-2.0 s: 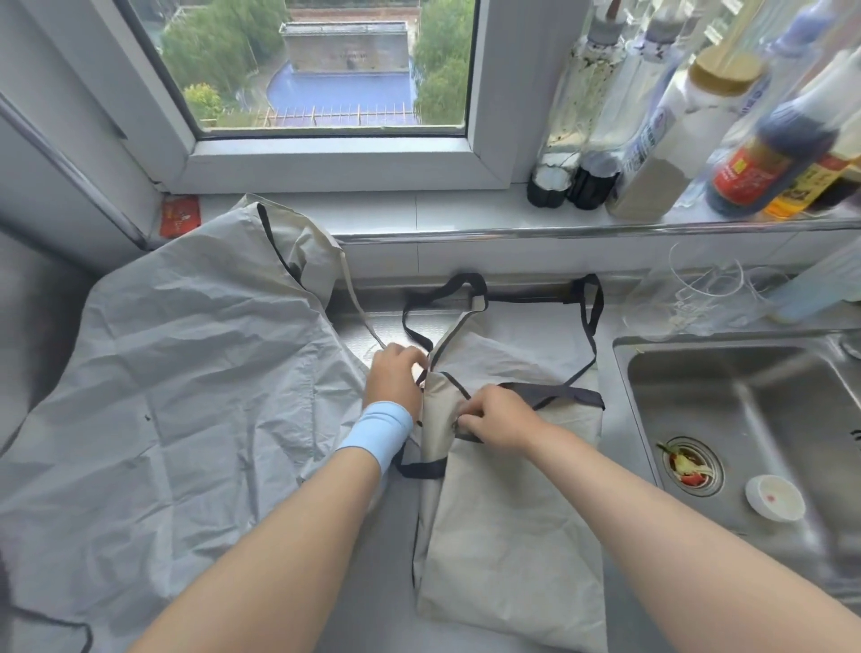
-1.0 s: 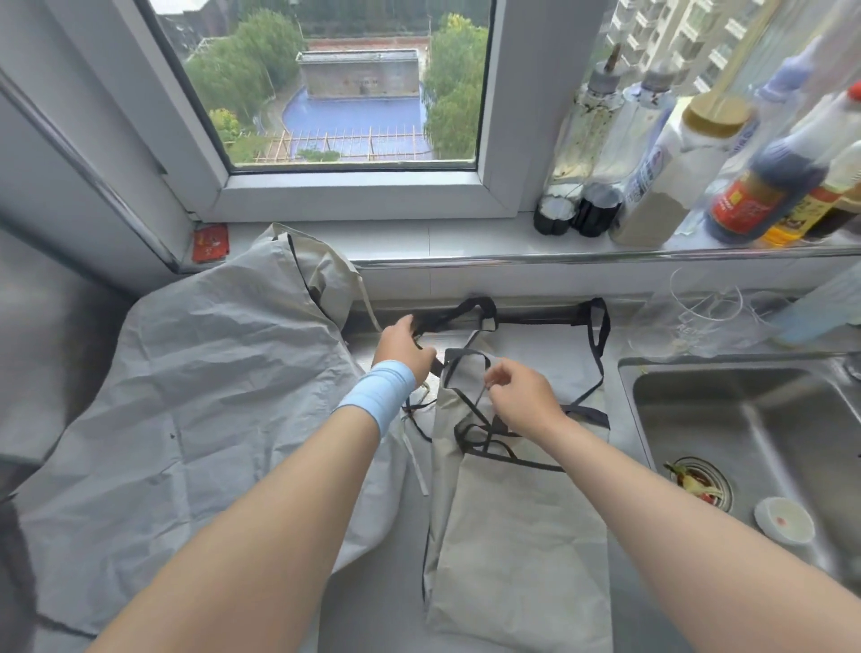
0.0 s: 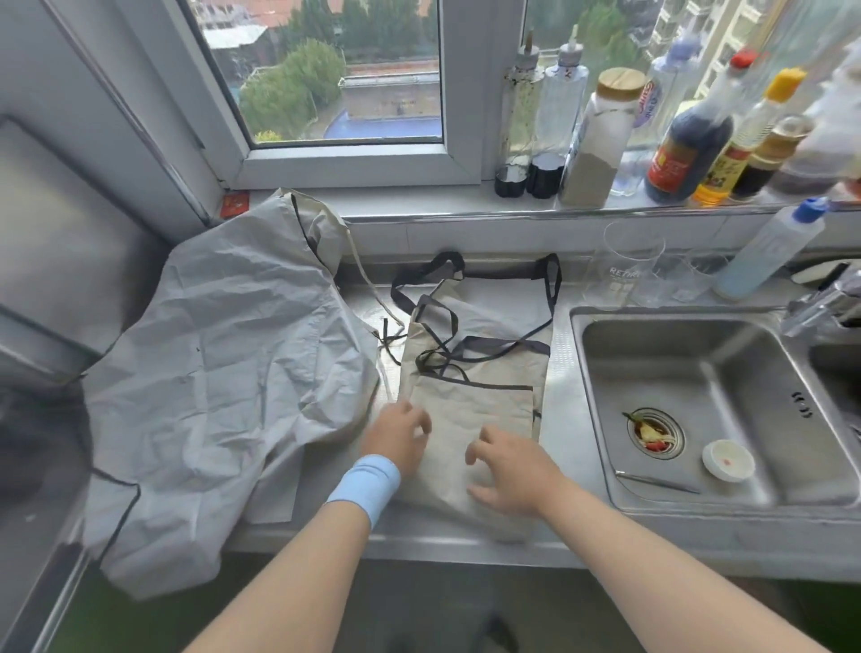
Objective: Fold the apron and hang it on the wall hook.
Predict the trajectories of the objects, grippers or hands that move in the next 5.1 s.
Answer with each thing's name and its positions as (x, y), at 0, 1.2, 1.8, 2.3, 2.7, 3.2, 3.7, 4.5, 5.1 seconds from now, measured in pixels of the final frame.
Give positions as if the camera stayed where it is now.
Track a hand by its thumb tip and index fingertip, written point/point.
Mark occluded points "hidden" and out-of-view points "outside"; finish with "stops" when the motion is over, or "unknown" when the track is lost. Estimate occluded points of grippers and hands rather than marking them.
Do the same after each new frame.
beige apron with yellow bear print and black straps: (471, 404) (444, 435) (466, 375) (454, 376) (448, 379) (447, 383) (445, 394) (451, 374) (448, 360)
left hand: (424, 431)/(426, 421) (383, 416)/(387, 397) (451, 369)/(452, 334) (448, 374)/(436, 334) (444, 391)/(437, 357) (414, 437)/(416, 416) (391, 422)/(403, 422) (402, 347)/(421, 325) (449, 364)/(450, 338)
right hand: (470, 487)/(469, 458) (522, 415)/(513, 414) (501, 329)/(505, 312) (466, 365)/(478, 328) (449, 384)/(454, 362) (461, 427)/(458, 414) (460, 419)/(480, 422) (484, 366)/(496, 352) (465, 360)/(455, 338)

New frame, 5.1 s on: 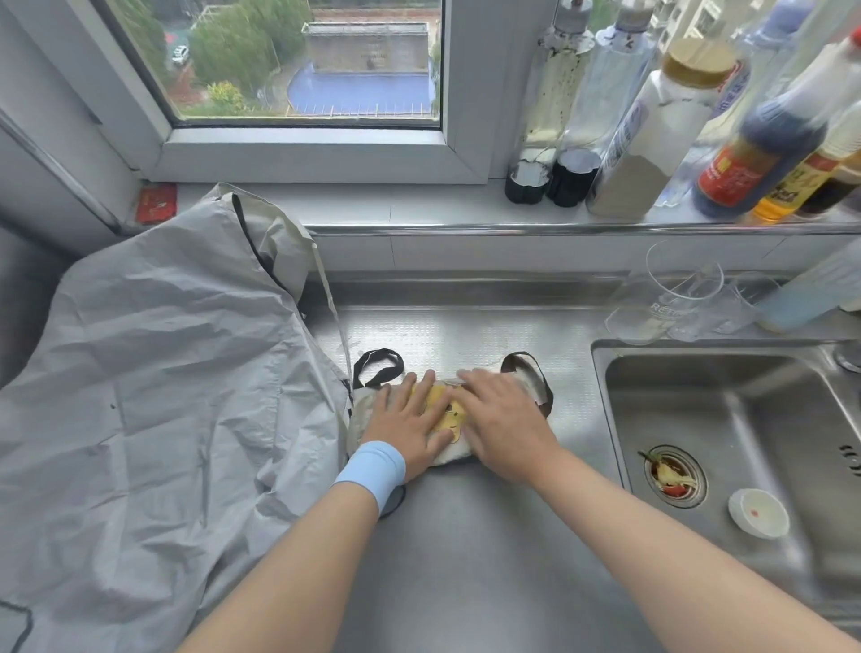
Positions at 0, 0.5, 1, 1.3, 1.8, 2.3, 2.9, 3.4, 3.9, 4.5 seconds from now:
beige apron with yellow bear print and black straps: (449, 420) (446, 424) (457, 408) (465, 368) (445, 410) (461, 431) (469, 411) (463, 422) (452, 427) (447, 421)
left hand: (452, 429)/(450, 385) (388, 448)/(415, 407) (384, 411)/(407, 399) (371, 389)/(405, 382) (384, 391)/(419, 382) (389, 431)/(390, 386) (424, 443)/(431, 413) (425, 475)/(410, 464) (390, 461)/(372, 478) (392, 478)/(375, 471)
right hand: (471, 421)/(457, 391) (491, 436)/(476, 399) (510, 444)/(509, 449) (563, 426)/(554, 415) (505, 410)/(482, 397) (531, 429)/(512, 422) (513, 448)/(515, 419) (534, 475)/(537, 460) (528, 470)/(521, 465) (498, 426)/(465, 388)

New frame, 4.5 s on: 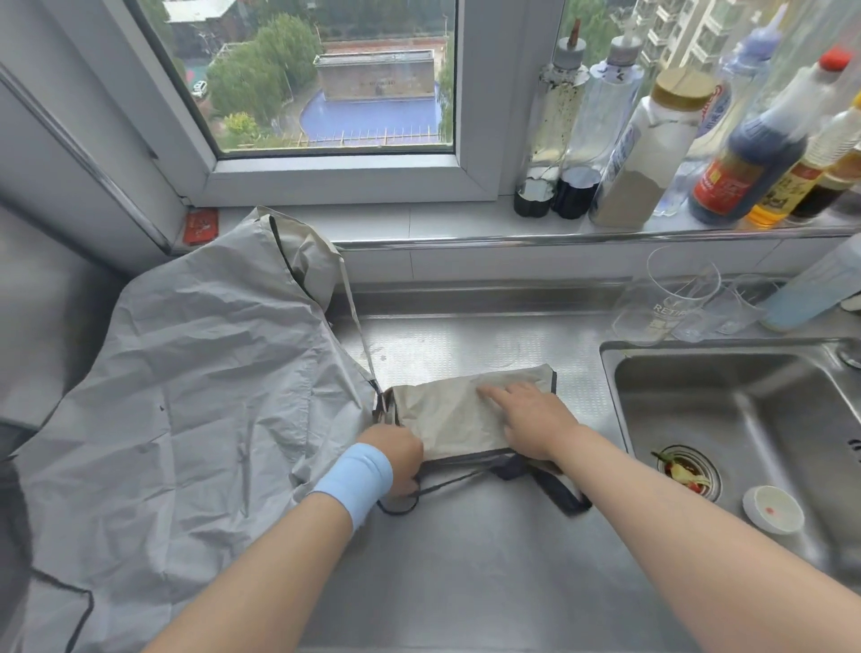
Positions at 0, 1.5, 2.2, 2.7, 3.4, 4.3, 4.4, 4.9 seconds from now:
beige apron with yellow bear print and black straps: (465, 417) (452, 336) (462, 448) (463, 475) (464, 474) (463, 447) (465, 446) (473, 447)
left hand: (416, 470)/(399, 464) (392, 345)/(406, 288) (399, 498)/(435, 438) (413, 445)/(424, 421) (433, 522)/(430, 455) (404, 437)/(405, 417) (414, 439)/(433, 407) (444, 450)/(449, 413)
right hand: (513, 421)/(481, 387) (503, 327)/(512, 319) (530, 449)/(516, 455) (507, 468)/(496, 441) (499, 519)/(473, 458) (510, 432)/(528, 430) (508, 427)/(524, 411) (509, 444)/(495, 406)

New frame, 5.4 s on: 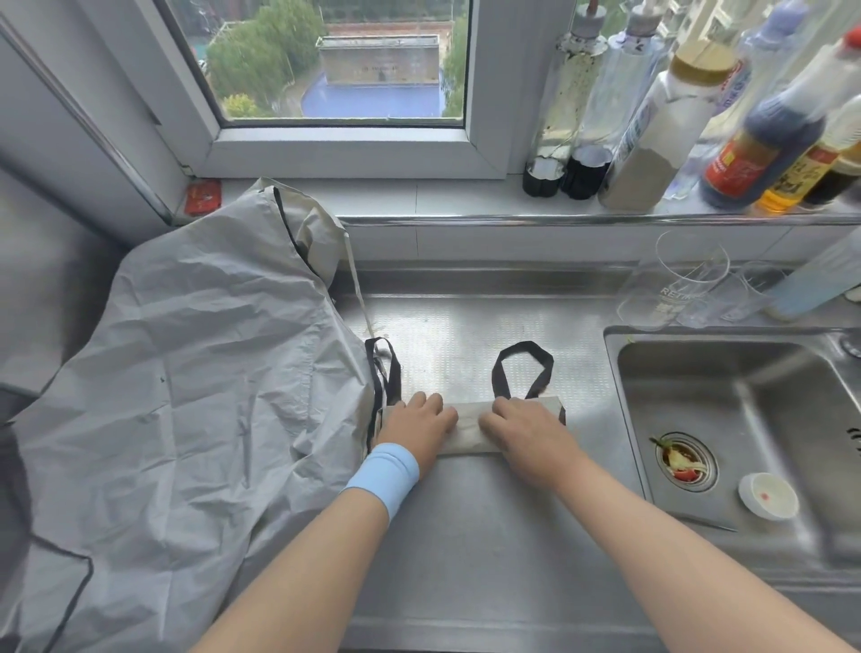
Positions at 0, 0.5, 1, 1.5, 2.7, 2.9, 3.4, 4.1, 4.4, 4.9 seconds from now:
beige apron with yellow bear print and black straps: (468, 427) (463, 418) (474, 411) (474, 412) (385, 295) (326, 263) (197, 294) (138, 229) (169, 197) (95, 115)
left hand: (430, 427)/(447, 416) (433, 414)/(423, 414) (450, 417)/(482, 388) (451, 422)/(458, 388) (380, 323)/(380, 318) (325, 302)/(338, 289) (189, 373)/(190, 361) (150, 300)/(167, 273) (182, 260)/(183, 223) (165, 162)/(163, 135)
right hand: (499, 438)/(497, 433) (495, 408)/(515, 421) (498, 398)/(491, 379) (502, 425)/(491, 357) (424, 274)/(393, 255) (366, 256)/(330, 203) (259, 253)/(235, 218) (152, 203)/(144, 212) (177, 213)/(155, 111) outside/(58, 68)

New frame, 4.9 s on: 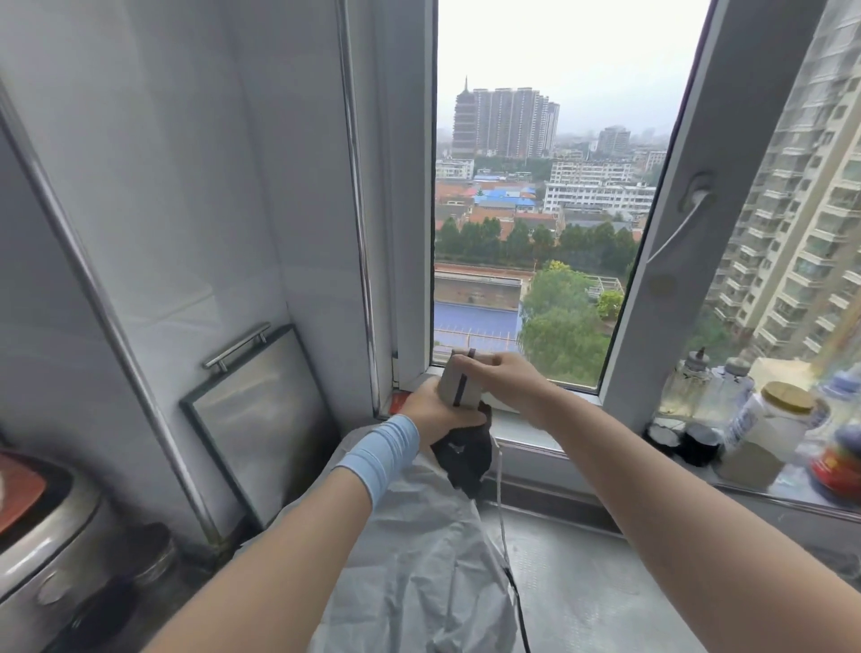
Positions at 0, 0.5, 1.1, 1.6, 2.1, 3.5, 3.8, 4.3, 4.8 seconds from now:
beige apron with yellow bear print and black straps: (461, 393) (430, 357) (386, 356) (393, 351) (423, 337) (406, 399) (407, 370) (403, 365) (410, 361)
left hand: (485, 419)/(475, 400) (446, 350)/(434, 355) (396, 354)/(382, 353) (401, 348)/(396, 348) (431, 335)/(426, 332) (427, 392)/(419, 382) (407, 350)/(403, 354) (395, 343)/(391, 352) (398, 344)/(395, 349)
right hand: (453, 357)/(455, 373) (434, 388)/(440, 362) (434, 365)/(437, 378) (471, 364)/(481, 388) (447, 375)/(444, 385) (422, 368)/(416, 348) (387, 425)/(408, 438) (455, 390)/(457, 397) (481, 418)/(474, 388)

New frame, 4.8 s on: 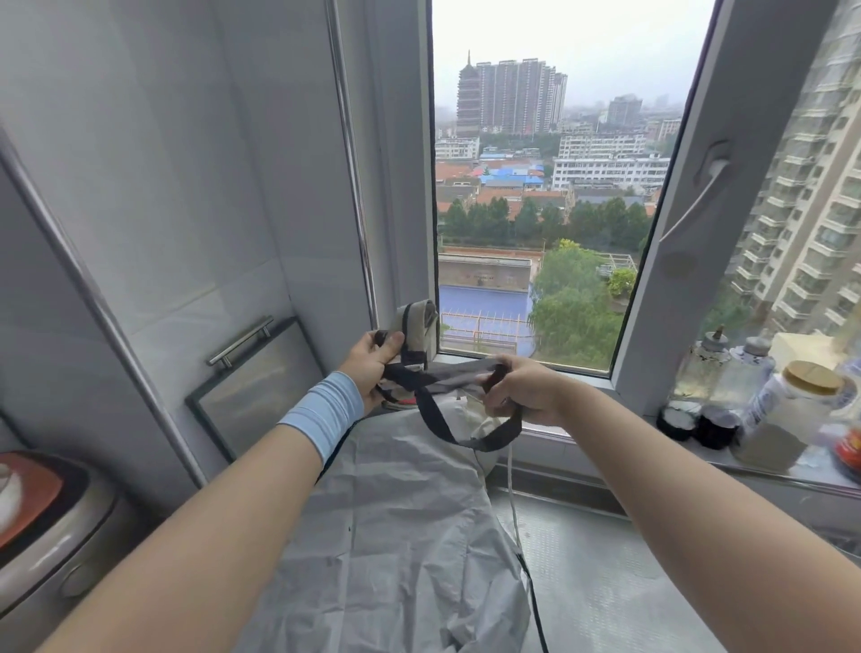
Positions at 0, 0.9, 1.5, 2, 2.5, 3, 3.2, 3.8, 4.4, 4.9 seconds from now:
beige apron with yellow bear print and black straps: (414, 353) (435, 395) (473, 438) (474, 438) (477, 420) (529, 490) (568, 587) outside outside outside
left hand: (401, 336)/(399, 341) (425, 395)/(429, 376) (482, 436)/(485, 400) (481, 431)/(475, 395) (462, 396)/(457, 384) (513, 493)/(508, 461) (552, 575)/(537, 541) (580, 648)/(581, 604) (577, 627)/(580, 626) outside/(576, 627)
right hand: (489, 409)/(481, 379) (457, 348)/(438, 359) (473, 411)/(467, 416) (473, 389)/(462, 396) (481, 377)/(471, 384) (517, 449)/(505, 460) (547, 535)/(543, 546) (576, 628)/(582, 649) (591, 639)/(574, 619) (606, 611)/(598, 616)

